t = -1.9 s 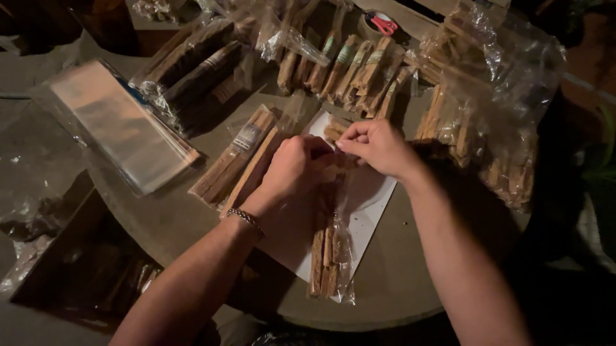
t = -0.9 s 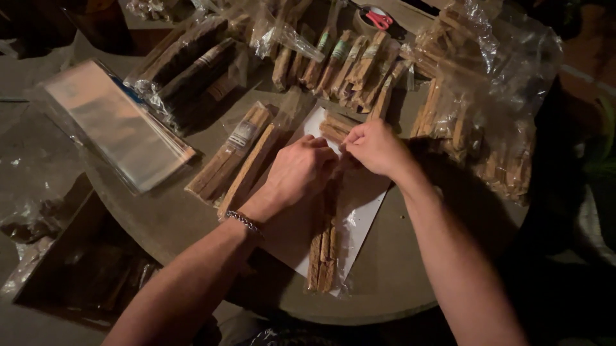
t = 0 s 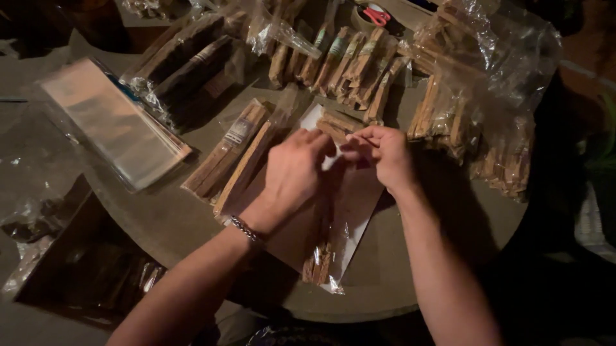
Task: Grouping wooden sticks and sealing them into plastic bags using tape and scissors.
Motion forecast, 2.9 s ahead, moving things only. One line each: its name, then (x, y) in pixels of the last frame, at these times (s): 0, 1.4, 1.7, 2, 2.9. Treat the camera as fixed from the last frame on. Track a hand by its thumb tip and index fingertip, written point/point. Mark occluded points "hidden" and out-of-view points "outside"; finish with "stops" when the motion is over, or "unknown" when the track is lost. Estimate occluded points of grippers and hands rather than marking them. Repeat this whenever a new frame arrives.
left hand: (336, 155)/(330, 157) (348, 162)/(339, 173) (347, 164)/(339, 175) (345, 165)/(337, 177) (355, 159)/(343, 179)

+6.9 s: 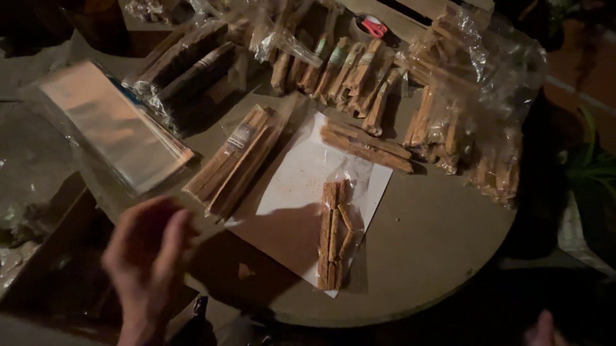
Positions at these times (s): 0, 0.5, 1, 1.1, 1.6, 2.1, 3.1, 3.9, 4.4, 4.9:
clear plastic bag of wooden sticks: (338, 229) (337, 227) (335, 220) (334, 217) (333, 211) (325, 205) (349, 196) (354, 202) (334, 215) (333, 213)
left hand: (189, 218)/(180, 201) (330, 162)/(315, 137) (327, 154)/(318, 125) (329, 152)/(319, 124) (316, 145)/(310, 121) (319, 167)/(317, 126) (310, 190)/(325, 161) (325, 195)/(319, 195) (316, 198)/(314, 182) (283, 193)/(288, 156)
right hand: (549, 299)/(528, 320) (363, 170)/(371, 170) (355, 152)/(362, 149) (351, 159)/(358, 152) (344, 183)/(348, 180) (331, 168)/(324, 163) (359, 213)/(369, 199) (369, 198)/(373, 205) (363, 208)/(365, 189) (358, 232)/(362, 199)

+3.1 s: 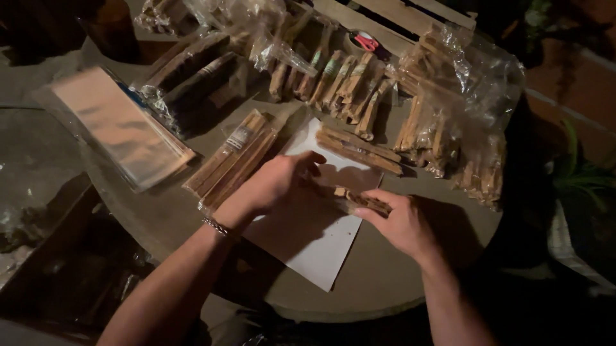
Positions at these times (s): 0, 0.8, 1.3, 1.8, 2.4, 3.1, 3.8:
clear plastic bag of wooden sticks: (345, 198) (349, 203) (329, 216) (329, 215) (322, 211) (332, 214) (330, 214)
left hand: (308, 192)/(322, 165) (322, 196)/(316, 197) (314, 199)/(312, 184) (283, 192)/(288, 157) (274, 242)/(273, 198) (292, 221)/(300, 183) (295, 221)/(301, 177)
right hand: (354, 215)/(364, 202) (364, 200)/(368, 207) (358, 209)/(360, 192) (354, 231)/(357, 199) (332, 257)/(335, 229) (371, 246)/(386, 205) (357, 238)/(364, 194)

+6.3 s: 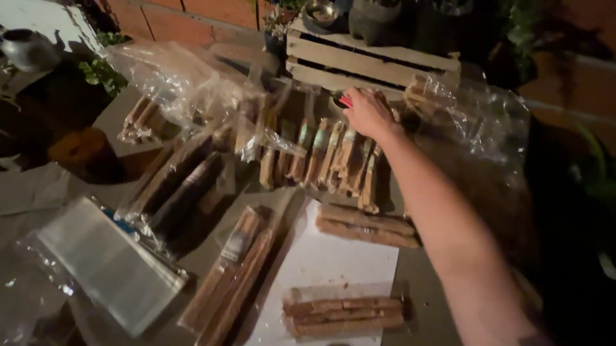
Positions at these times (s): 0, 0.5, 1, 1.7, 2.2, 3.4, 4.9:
red-handled scissors: (346, 101) (370, 125) (419, 174) (460, 313) outside stops
roll of clear tape: (342, 99) (345, 100) (361, 191) outside outside outside outside
right hand: (344, 115)/(349, 101) (343, 111)/(344, 109) (391, 181)/(383, 195) (455, 324)/(452, 294) outside outside outside

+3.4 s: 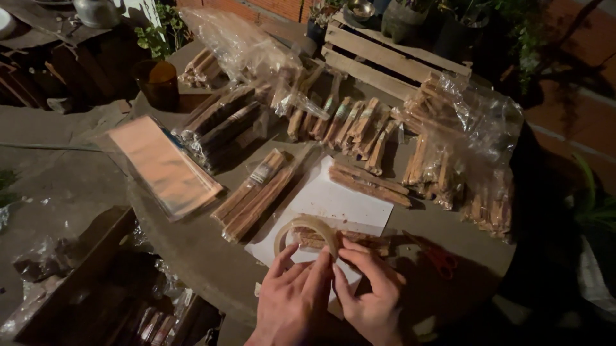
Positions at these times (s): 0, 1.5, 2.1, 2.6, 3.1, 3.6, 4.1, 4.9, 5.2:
red-handled scissors: (433, 254) (433, 254) (433, 254) (433, 254) (433, 254) (435, 253) (441, 260) outside outside
roll of clear tape: (306, 243) (315, 248) outside outside outside outside outside outside outside
left hand: (327, 272)/(326, 248) (332, 277)/(335, 269) outside outside/(350, 341) outside/(389, 328) outside/(388, 316) outside/(379, 307) outside/(394, 307) outside/(401, 301)
right hand: (337, 265)/(340, 254) (346, 256)/(343, 252) (359, 314)/(356, 322) (373, 338)/outside (394, 277)/(398, 294) (444, 267)/(445, 250) (457, 276)/(455, 257) outside outside

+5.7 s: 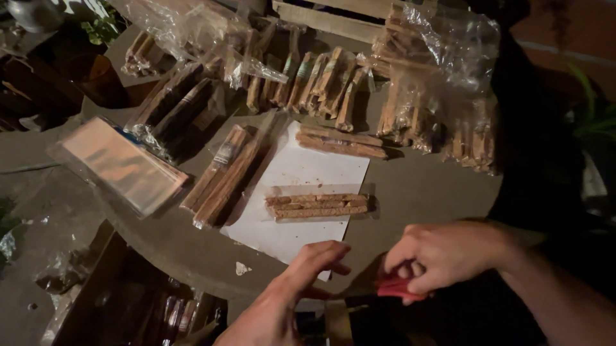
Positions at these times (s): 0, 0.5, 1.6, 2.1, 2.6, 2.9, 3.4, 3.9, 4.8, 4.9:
red-handled scissors: (387, 289) (370, 303) (362, 330) (372, 345) (436, 219) (424, 183) (441, 175) (432, 177) stops
roll of clear tape: (338, 325) (339, 314) (340, 336) (347, 344) (432, 220) (432, 188) stops
left hand: (329, 338)/(350, 248) outside/(353, 243) (326, 344)/(349, 250) outside/(342, 297) (296, 320)/(294, 262) (314, 316)/(318, 259) (306, 306)/(308, 244) (294, 297)/(275, 242) (268, 207)/(184, 179) (269, 193)/(188, 163)
right hand: (405, 297)/(403, 296) (369, 313)/(371, 272) (341, 297)/(321, 296) (370, 320)/(340, 299) (422, 252)/(436, 196) (430, 206)/(426, 165) (469, 177)/(459, 188) (340, 200)/(333, 174) (267, 168)/(269, 170) (270, 163)/(266, 163)

